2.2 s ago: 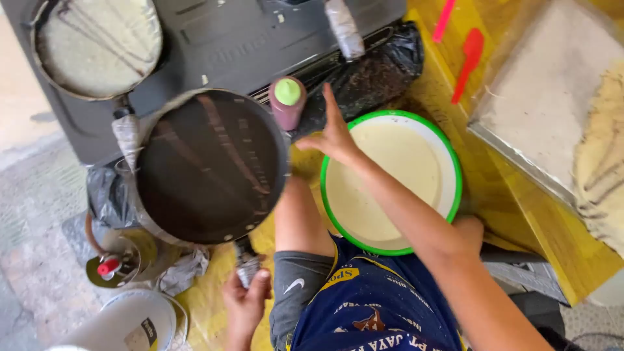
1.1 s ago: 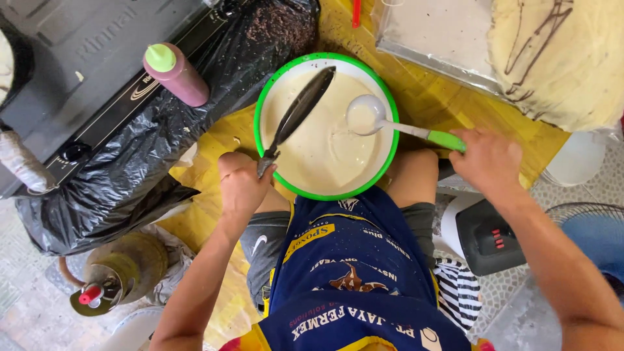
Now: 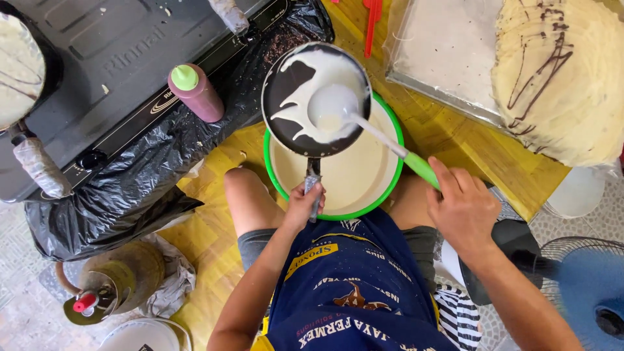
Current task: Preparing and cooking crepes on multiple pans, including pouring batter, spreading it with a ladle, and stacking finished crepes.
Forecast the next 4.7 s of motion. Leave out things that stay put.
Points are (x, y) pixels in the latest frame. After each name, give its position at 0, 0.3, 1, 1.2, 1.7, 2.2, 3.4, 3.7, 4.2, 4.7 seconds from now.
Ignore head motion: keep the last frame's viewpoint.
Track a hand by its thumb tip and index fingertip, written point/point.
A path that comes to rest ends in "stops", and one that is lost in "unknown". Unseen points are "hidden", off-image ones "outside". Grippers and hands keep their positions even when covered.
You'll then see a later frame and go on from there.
black crepe pan with wrapped handle: (317, 99) (358, 120) (374, 131) (378, 137) (351, 140) (336, 134) outside outside (237, 13) (237, 13)
black crepe pan with wrapped handle: (228, 14) (228, 14) (228, 14) (228, 14) (228, 14) (228, 14) outside (496, 73) (543, 103) (567, 93)
white ladle with green handle: (375, 134) (382, 133) (412, 134) (419, 130) (391, 176) (379, 189) (390, 198) stops
crepe with chocolate lines: hidden hidden outside outside hidden hidden outside (502, 67) hidden hidden
left hand: (318, 183)/(321, 191) (329, 168)/(328, 189) (335, 195)/(331, 208) (335, 197)/(330, 213) (291, 198)/(269, 204) (295, 193)/(278, 199) outside/(222, 6) outside (292, 161)/(311, 179) (316, 176)/(325, 187)
right hand: (440, 180)/(432, 159) (427, 174)/(428, 156) (448, 184)/(454, 162) (445, 178)/(456, 158) (420, 196)/(422, 202) (399, 206)/(392, 191) (432, 41)/(409, 20) (514, 165)/(488, 143) (528, 183)/(559, 161) (568, 175)/(594, 145)

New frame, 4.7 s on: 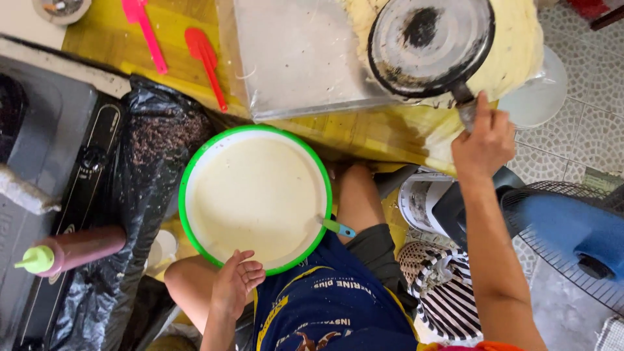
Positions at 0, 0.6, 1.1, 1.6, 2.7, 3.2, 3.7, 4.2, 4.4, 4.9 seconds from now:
black crepe pan with wrapped handle: (431, 41) (415, 20) (351, 2) outside outside (171, 264) (208, 247) outside outside (148, 255)
chocolate squeeze bottle with green cap: (78, 249) (78, 249) (78, 249) (78, 249) (71, 239) (221, 258) (251, 230) (98, 227) (63, 239) (77, 256)
red spatula: (206, 64) (206, 64) (206, 64) (206, 64) (206, 64) (206, 64) (206, 64) (206, 64) (206, 64) (195, 38)
left hand: (234, 252)/(251, 254) (263, 263)/(266, 266) (315, 181)/(301, 158) (320, 118)/(312, 116) outside (222, 323)/(231, 318) (245, 315)/(253, 311) outside outside (210, 328)/(206, 315)
right hand: (475, 130)/(481, 92) (486, 96)/(486, 48) (373, 92)/(390, 87) (403, 47)/(406, 50) (78, 279)/(58, 217) (226, 290)/(205, 251) (239, 259)/(240, 218) (98, 260)/(62, 223) (55, 278)/(35, 234) (202, 45)/(208, 51)

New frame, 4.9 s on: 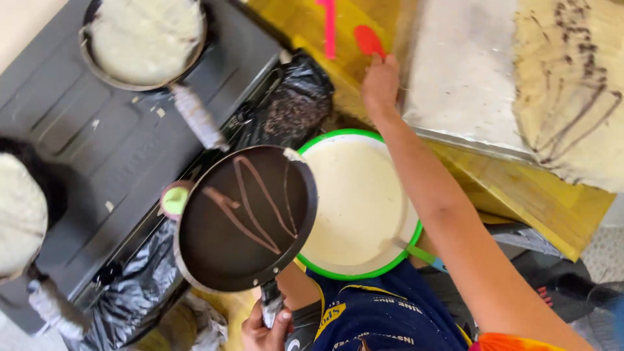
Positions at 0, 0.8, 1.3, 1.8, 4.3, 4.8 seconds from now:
black crepe pan with wrapped handle: (247, 218) (462, 227) (526, 322) (547, 242) hidden (173, 255)
white ladle with green handle: (413, 252) (413, 252) (413, 252) (413, 252) (413, 252) (398, 243)
red spatula: (373, 49) (566, 230) outside (528, 304) (359, 15) (359, 15)
left hand: (287, 312)/(282, 298) (423, 290)/(412, 299) (486, 338)/(467, 338) (474, 306)/(459, 302) unknown
right hand: (378, 57)/(375, 63) (547, 249)/(546, 241) outside (523, 323)/(526, 301) (340, 47)/(333, 37) (272, 199)/(264, 189)

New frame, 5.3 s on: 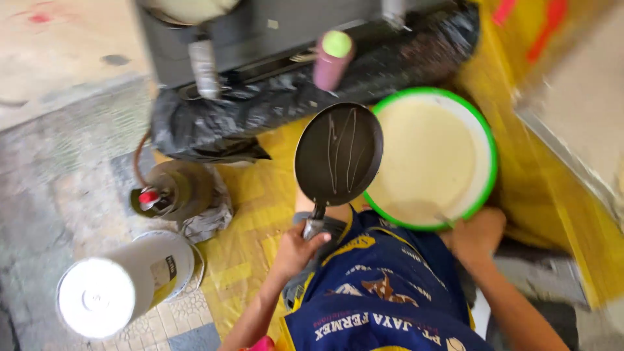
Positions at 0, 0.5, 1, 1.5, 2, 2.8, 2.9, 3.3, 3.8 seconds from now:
black crepe pan with wrapped handle: (338, 153) (397, 140) (424, 133) (409, 116) (450, 109) (477, 156) stops
white ladle with green handle: (449, 223) (503, 182) (484, 169) (511, 131) (506, 169) (554, 183) (563, 193) (578, 194) (474, 207)
left hand: (329, 238)/(314, 242) (361, 197)/(339, 202) (381, 172)/(369, 181) (370, 165)/(369, 183) (414, 185)/(406, 192) (417, 212)/(407, 212) (418, 210)/(410, 211) (419, 208)/(409, 210) (399, 182)/(382, 178)
right hand: (457, 226)/(470, 223) (541, 206)/(543, 201) (526, 217)/(527, 195) (552, 183)/(545, 162) (561, 225)/(547, 202) (576, 242)/(590, 223) (592, 260)/(606, 237) (604, 269)/(613, 246) (498, 232)/(493, 234)

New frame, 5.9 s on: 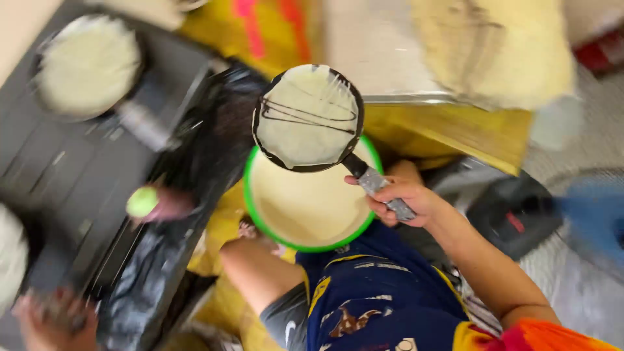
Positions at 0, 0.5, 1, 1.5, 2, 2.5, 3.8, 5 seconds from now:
black crepe pan with wrapped handle: (6, 255) hidden hidden hidden hidden hidden hidden outside
black crepe pan with wrapped handle: (308, 118) (491, 70) (492, 60) (525, 55) (334, 69) (298, 104) (297, 115) (277, 213)
chocolate squeeze bottle with green cap: (161, 204) (161, 204) (161, 204) (161, 204) (161, 204) (161, 204) (161, 204) (305, 217)
crepe with chocolate lines: (307, 116) (414, 88) (495, 67) stops
right hand: (377, 194)/(360, 189) (497, 155)/(524, 124) (535, 128)/(537, 95) (519, 76)/(531, 55) (400, 160)/(394, 172) (497, 92)/(501, 94) (518, 97)/(526, 79) (312, 232)/(295, 195)

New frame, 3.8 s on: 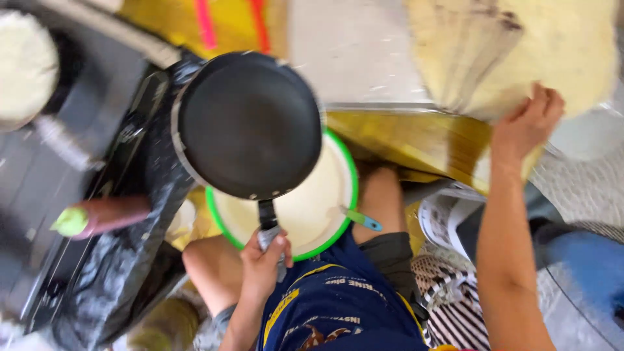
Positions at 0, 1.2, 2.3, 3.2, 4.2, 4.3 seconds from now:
black crepe pan with wrapped handle: (248, 126) (220, 239) outside (217, 206) (180, 200) (191, 195)
white ladle with green handle: (355, 216) (355, 216) (355, 216) (321, 183) (214, 202) (208, 207)
chocolate squeeze bottle with green cap: (105, 214) (249, 243) (65, 216) (74, 221) stops
left hand: (280, 238)/(282, 233) (235, 309)/(245, 310) outside (221, 276)/(214, 294) (187, 262)/(204, 274) (198, 264)/(219, 274)
right hand: (522, 105)/(534, 85) (256, 259)/(244, 215) (81, 235)/(61, 197) (361, 185)/(356, 178) (299, 217)/(271, 205) (294, 222)/(266, 210)

